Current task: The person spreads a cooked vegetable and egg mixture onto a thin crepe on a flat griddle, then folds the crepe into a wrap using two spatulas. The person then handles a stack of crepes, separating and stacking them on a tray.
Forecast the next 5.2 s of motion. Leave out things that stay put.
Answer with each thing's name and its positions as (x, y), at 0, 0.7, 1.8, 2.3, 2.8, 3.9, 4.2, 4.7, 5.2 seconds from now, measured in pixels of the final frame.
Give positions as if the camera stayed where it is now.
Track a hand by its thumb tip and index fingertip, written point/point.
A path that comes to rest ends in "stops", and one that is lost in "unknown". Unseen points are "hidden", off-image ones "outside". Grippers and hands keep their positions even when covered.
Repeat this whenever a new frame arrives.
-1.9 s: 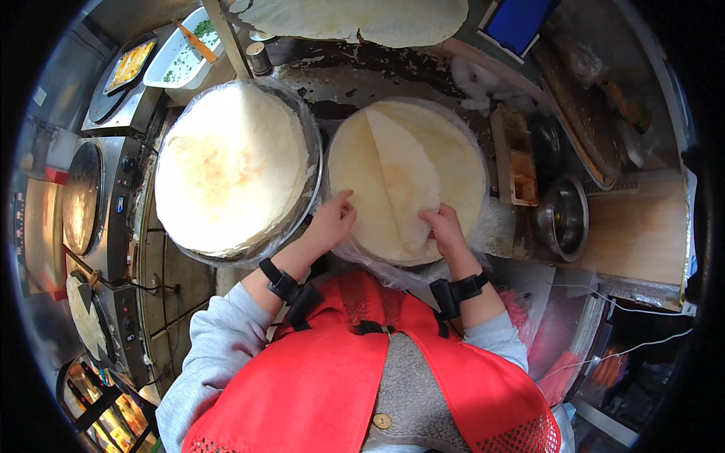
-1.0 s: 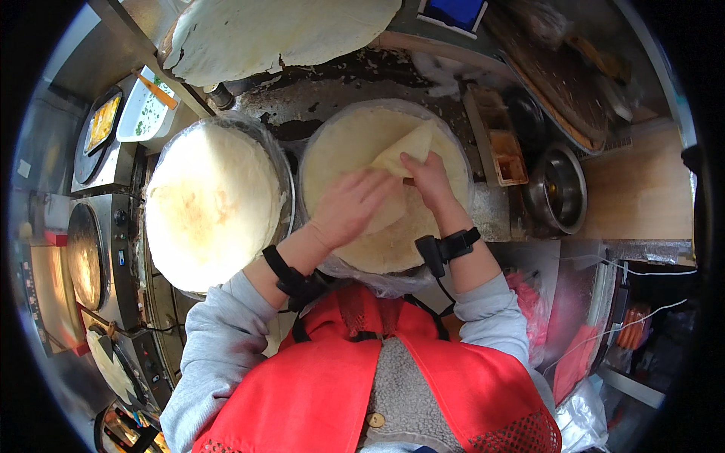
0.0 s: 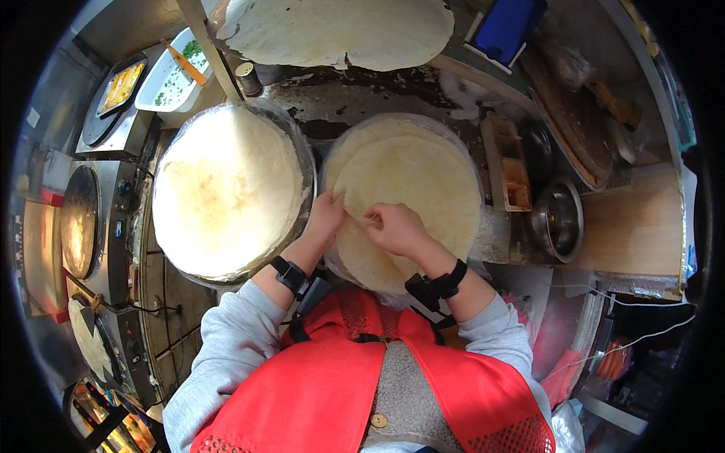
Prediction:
thin round crepe: (402, 206) (425, 212) (563, 226) (430, 197) (400, 207) (404, 201) (412, 216) (402, 207) (400, 203)
left hand: (346, 192)/(351, 191) (352, 177)/(346, 164) (405, 224)/(407, 186) (342, 192)/(362, 189) (335, 237)/(338, 225) (359, 252)/(365, 247) (353, 182)/(347, 175) (345, 259)/(348, 250) (335, 214)/(336, 212)
right hand: (370, 224)/(369, 218) (450, 198)/(451, 198) (624, 261)/(620, 253) (414, 208)/(405, 193) (444, 244)/(454, 229) (408, 286)/(405, 276) (429, 299)/(426, 295) (461, 239)/(459, 225) (389, 257)/(381, 245)

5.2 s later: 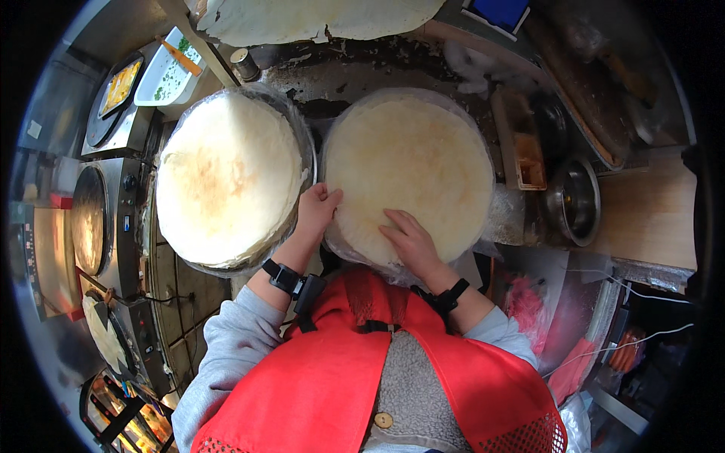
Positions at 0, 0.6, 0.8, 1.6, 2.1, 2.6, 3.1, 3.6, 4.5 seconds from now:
left hand: (338, 195)/(339, 192) (347, 204)/(348, 193) (369, 231)/(371, 217) (340, 201)/(342, 208) (365, 150)/(354, 143) (374, 145)/(356, 126) (367, 157)/(357, 152) (346, 191)/(348, 188) (350, 191)/(351, 195)
right hand: (395, 238)/(387, 226) (415, 220)/(417, 202) (410, 220)/(416, 196) (414, 206)/(425, 174) (380, 185)/(386, 153) (392, 211)/(401, 179) (431, 217)/(442, 189) (363, 192)/(364, 188) (362, 193)/(367, 192)

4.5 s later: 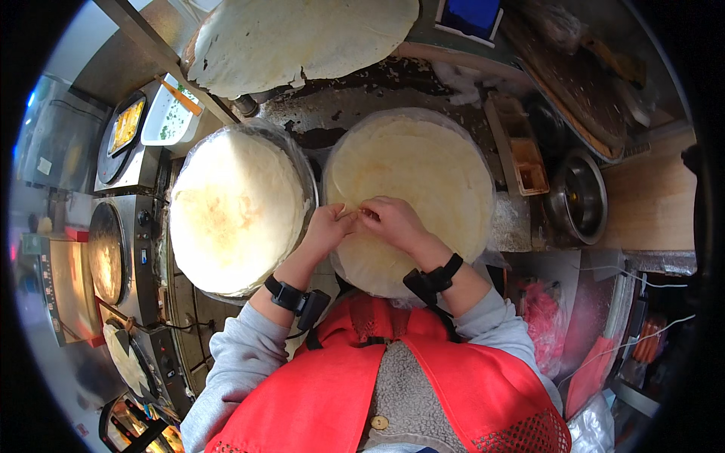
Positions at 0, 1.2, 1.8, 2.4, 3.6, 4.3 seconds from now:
thin round crepe: (410, 204) (409, 204) (409, 202) (409, 203) (423, 186) (297, 21)
left hand: (353, 216)/(354, 219) (354, 214)/(352, 220) (356, 215)/(355, 218) (360, 215)/(357, 204) (323, 271)/(310, 230) (215, 57)/(197, 34)
right hand: (363, 217)/(368, 216) (360, 217)/(366, 214) (365, 216)/(366, 210) (362, 211)/(363, 209) (547, 167)/(546, 161) outside

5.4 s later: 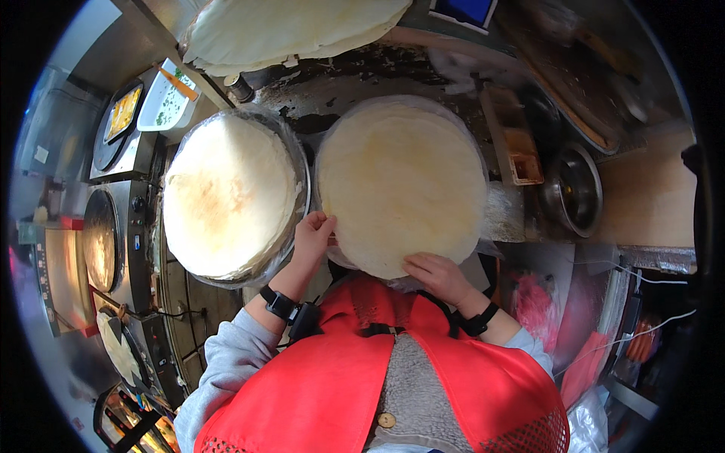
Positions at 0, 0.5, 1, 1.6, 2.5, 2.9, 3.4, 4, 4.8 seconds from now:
left hand: (333, 219)/(334, 219) (334, 229)/(335, 231) (339, 242)/(344, 235) (340, 241)/(344, 242) (337, 273)/(333, 281) (335, 249)/(331, 256) (349, 244)/(350, 252) (259, 300)/(257, 291) (338, 252)/(339, 257)
right hand: (417, 276)/(412, 265) (354, 213)/(352, 183) unknown

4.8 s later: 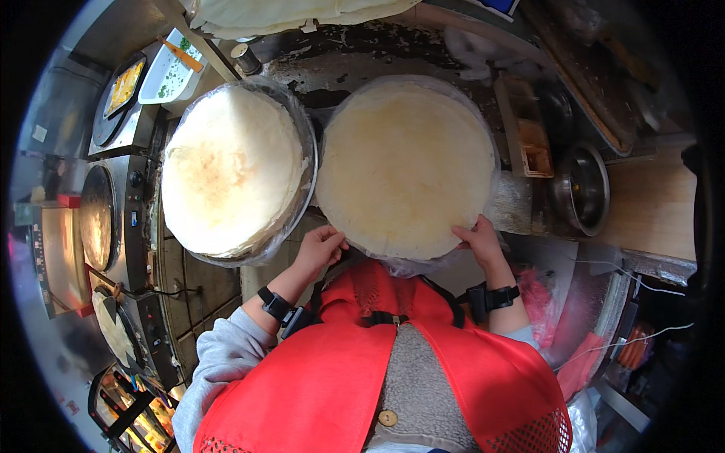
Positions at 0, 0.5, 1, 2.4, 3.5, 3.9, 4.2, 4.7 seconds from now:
left hand: (342, 233)/(343, 238) (343, 229)/(348, 235) (345, 225)/(348, 235) (357, 236)/(359, 241) (313, 269)/(319, 261) (332, 226)/(332, 214) (336, 209)/(332, 199) (353, 199)/(356, 202)
right hand: (453, 226)/(456, 215) (419, 206)/(431, 184) (414, 209)/(426, 185) (415, 209)/(426, 185) (496, 161)/(491, 163) (454, 235)/(461, 237) (396, 210)/(398, 206) (360, 199)/(362, 196)

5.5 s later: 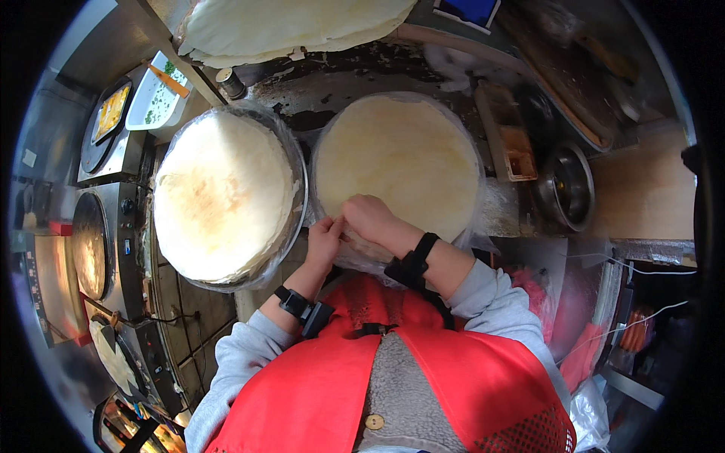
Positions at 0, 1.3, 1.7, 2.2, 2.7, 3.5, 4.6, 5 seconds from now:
left hand: (341, 219)/(346, 227) (342, 213)/(346, 223) (341, 214)/(345, 216) (353, 222)/(350, 212) (349, 219)/(349, 214) (352, 226)/(343, 202) (345, 227)/(347, 213) (340, 232)/(344, 226)
right hand: (349, 223)/(351, 219) (348, 222)/(350, 215) (349, 221)/(350, 217) (355, 204)/(355, 207) (378, 172)/(371, 154) (357, 222)/(357, 220) (390, 196)/(389, 188) (430, 180)/(429, 164)

